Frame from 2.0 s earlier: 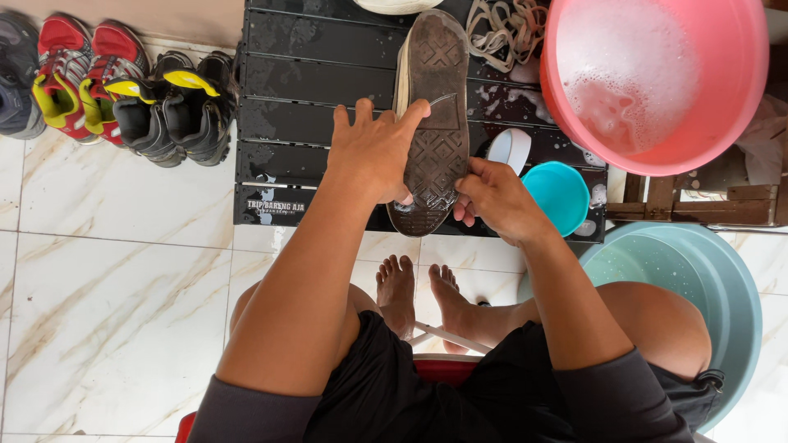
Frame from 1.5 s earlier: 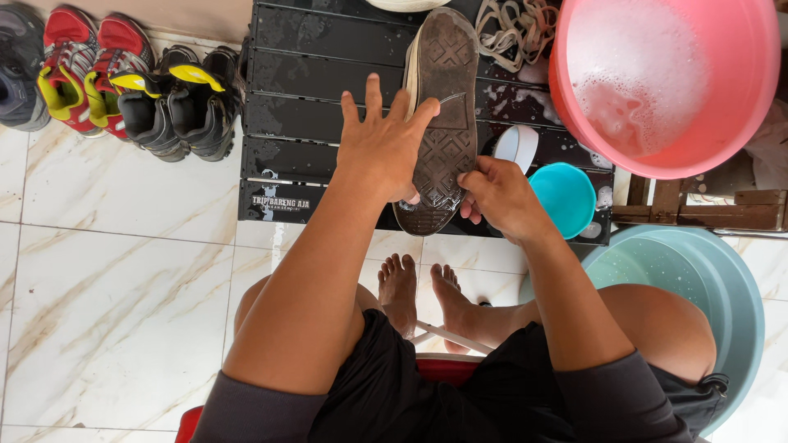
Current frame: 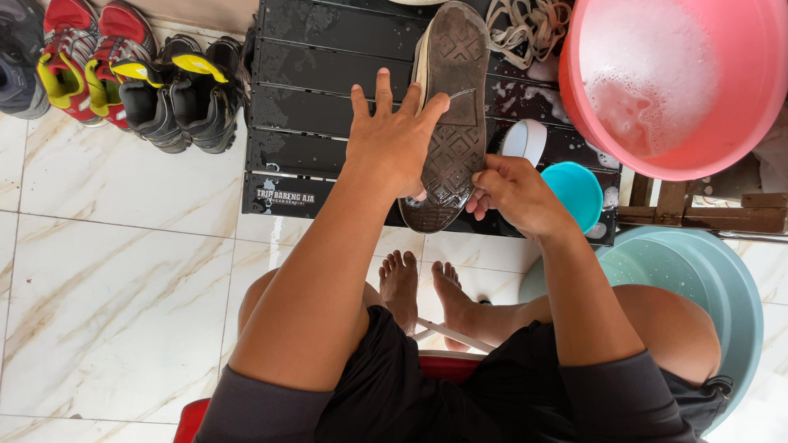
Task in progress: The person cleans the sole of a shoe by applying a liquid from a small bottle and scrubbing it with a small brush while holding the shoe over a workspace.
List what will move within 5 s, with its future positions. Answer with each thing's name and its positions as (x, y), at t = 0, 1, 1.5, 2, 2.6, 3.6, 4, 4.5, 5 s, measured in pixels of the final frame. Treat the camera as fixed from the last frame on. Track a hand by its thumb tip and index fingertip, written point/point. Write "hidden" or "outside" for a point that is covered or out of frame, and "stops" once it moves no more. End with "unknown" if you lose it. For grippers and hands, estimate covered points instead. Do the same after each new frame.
sneaker with brown patterned sole: (449, 118) (456, 121) (454, 120) (464, 123) stops
left hand: (417, 200)/(440, 106) (406, 206)/(445, 110) (412, 201)/(444, 107) (456, 134)/(469, 93) (558, 142)/(538, 129) (514, 132)/(504, 111) (521, 160)/(520, 136) (526, 165)/(517, 148) (445, 120)/(430, 122)
right hand: (477, 178)/(471, 193) (537, 166)/(529, 170) (530, 152)/(530, 141) (539, 139)/(528, 131) (537, 119)/(531, 139) (522, 132)/(544, 130) (513, 141)/(537, 134) (513, 148)/(542, 129) (589, 102)/(580, 100)

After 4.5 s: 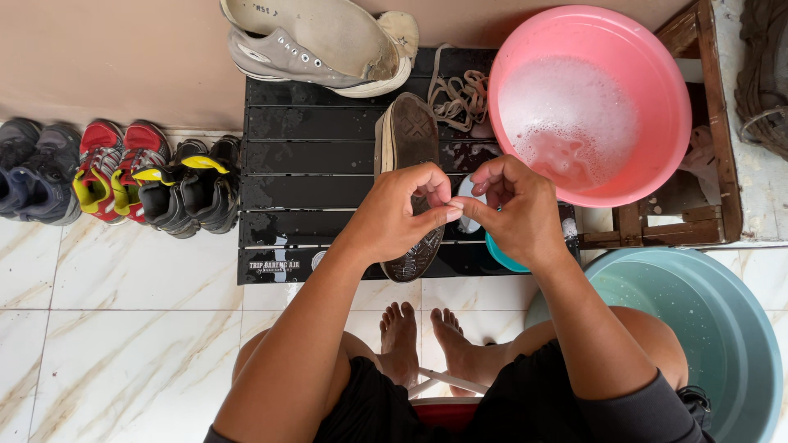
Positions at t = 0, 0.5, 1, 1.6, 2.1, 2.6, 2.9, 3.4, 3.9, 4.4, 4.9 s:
small white scrub brush: (468, 204) (468, 204) (468, 204) (551, 148) (423, 210) (412, 220) (430, 193) (435, 183) (439, 186) (442, 191) (441, 196)
left hand: (459, 216)/(449, 203) (394, 186)/(382, 190) (394, 207)/(376, 167) (408, 224)/(368, 171) (403, 270)/(405, 170) (401, 274)/(405, 172) (402, 275)/(413, 169) (402, 271)/(412, 169) (404, 272)/(415, 171) (390, 224)/(410, 171) (402, 203)/(409, 167)
right hand: (453, 201)/(476, 182) (515, 154)/(507, 154) (505, 171)/(502, 163) (567, 155)/(560, 133) (447, 214)/(420, 196) (402, 240)/(405, 213) (423, 209)/(432, 183) (422, 198)/(436, 177) (422, 199)/(437, 183) (429, 206)/(441, 185) (431, 209)/(440, 187)

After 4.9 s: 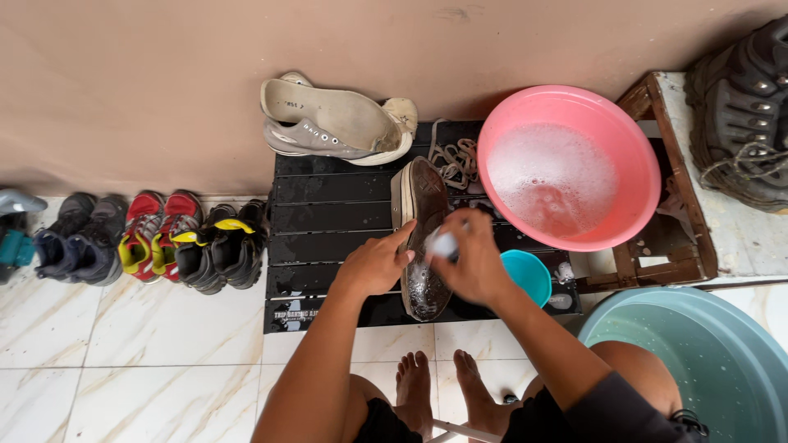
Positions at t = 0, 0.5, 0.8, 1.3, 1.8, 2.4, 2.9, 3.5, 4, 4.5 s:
small white scrub brush: (442, 245) (435, 253) (420, 296) (429, 286) (438, 264) (420, 299) stops
left hand: (409, 252)/(414, 221) (410, 243)/(414, 222) (409, 242)/(412, 221) (417, 251)/(419, 221) (418, 255)/(414, 218) (413, 267)/(426, 236) (417, 260)/(425, 230) (419, 253)/(421, 223) (418, 262)/(421, 220) (418, 261)/(418, 214)
right hand: (435, 257)/(441, 237) (428, 265)/(433, 248) (410, 308)/(409, 288) (424, 299)/(421, 282) (425, 273)/(433, 252) (411, 316)/(411, 298) (415, 317)/(413, 296) (414, 308)/(419, 293) stops

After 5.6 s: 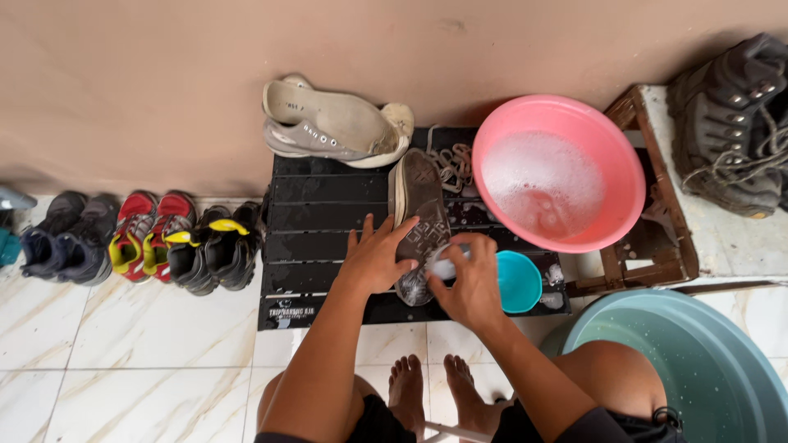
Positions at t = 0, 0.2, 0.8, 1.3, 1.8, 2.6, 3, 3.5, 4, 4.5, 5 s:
sneaker with brown patterned sole: (421, 228) (422, 229) (414, 224) (423, 229) (389, 246) (394, 255) (392, 261) (385, 263) stops
small white scrub brush: (446, 263) (437, 268) (411, 245) (492, 249) (487, 251) (459, 265) (470, 255) (398, 279) (402, 280) (399, 271) (430, 262)
left hand: (414, 263)/(414, 218) (409, 286)/(414, 222) (405, 293)/(392, 219) (423, 238)/(379, 217) (415, 269)/(373, 270) (399, 295)/(408, 221) (388, 289)/(394, 226) (370, 289)/(380, 236) (369, 284)/(383, 231) (376, 294)/(380, 235) (364, 280)/(373, 231)
right hand: (433, 273)/(444, 262) (430, 278)/(435, 263) (399, 259)/(399, 238) (477, 257)/(488, 229) (472, 256)/(480, 232) (442, 278)/(452, 251) (453, 264)/(466, 237) (386, 294)/(385, 274) (389, 298)/(384, 280) (393, 286)/(390, 255) (423, 279)/(429, 247)

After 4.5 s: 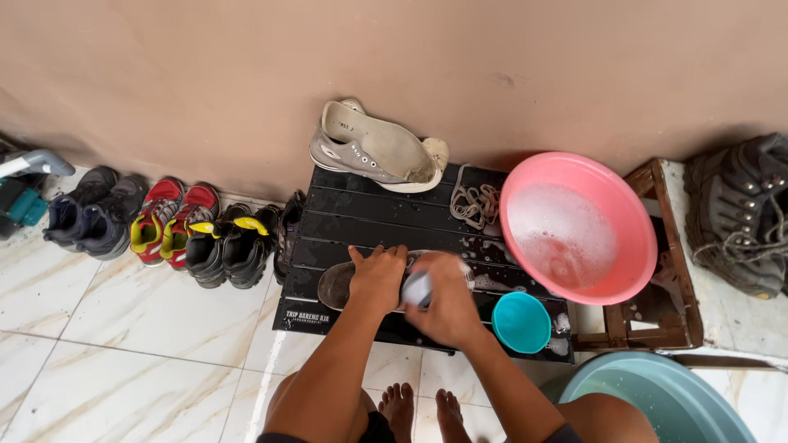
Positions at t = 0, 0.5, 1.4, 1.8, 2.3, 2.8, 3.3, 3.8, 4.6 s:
small white scrub brush: (417, 289) (448, 285) (446, 277) (433, 287) (425, 281) (430, 271) (439, 261) (445, 254) (457, 252)
left hand: (390, 308)/(402, 252) (381, 292)/(397, 247) (405, 291)/(410, 243) (401, 295)/(407, 244) (393, 294)/(409, 246) (402, 299)/(411, 247) stops
right hand: (408, 302)/(412, 272) (440, 301)/(450, 271) (435, 304)/(435, 249) (416, 314)/(417, 263) (413, 311)/(413, 274) (416, 291)/(425, 257) (426, 275)/(437, 246) (432, 266)/(447, 241) (441, 268)/(462, 245)

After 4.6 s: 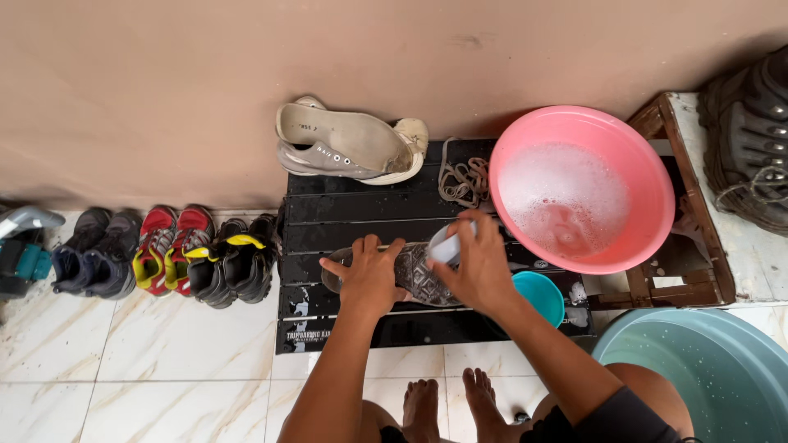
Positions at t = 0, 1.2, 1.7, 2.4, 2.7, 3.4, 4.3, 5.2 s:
sneaker with brown patterned sole: (399, 273) (400, 270) (402, 267) (401, 268) (400, 270) (390, 268) (388, 285) (372, 288)
small white scrub brush: (447, 244) (455, 245) (453, 245) (454, 260) (463, 260) (549, 203) (407, 264) (382, 285)
left hand: (402, 298)/(400, 245) (405, 299)/(401, 242) (413, 295)/(403, 238) (404, 297)/(399, 241) (398, 296)/(396, 245) (381, 292)/(392, 238) (390, 303)/(385, 254) (362, 336)/(377, 302)
right hand: (433, 263)/(451, 236) (442, 261)/(460, 240) (438, 263)/(458, 239) (442, 278)/(460, 256) (449, 278)/(472, 254) (526, 215)/(559, 197) (388, 280)/(410, 253) (365, 298)/(369, 271)

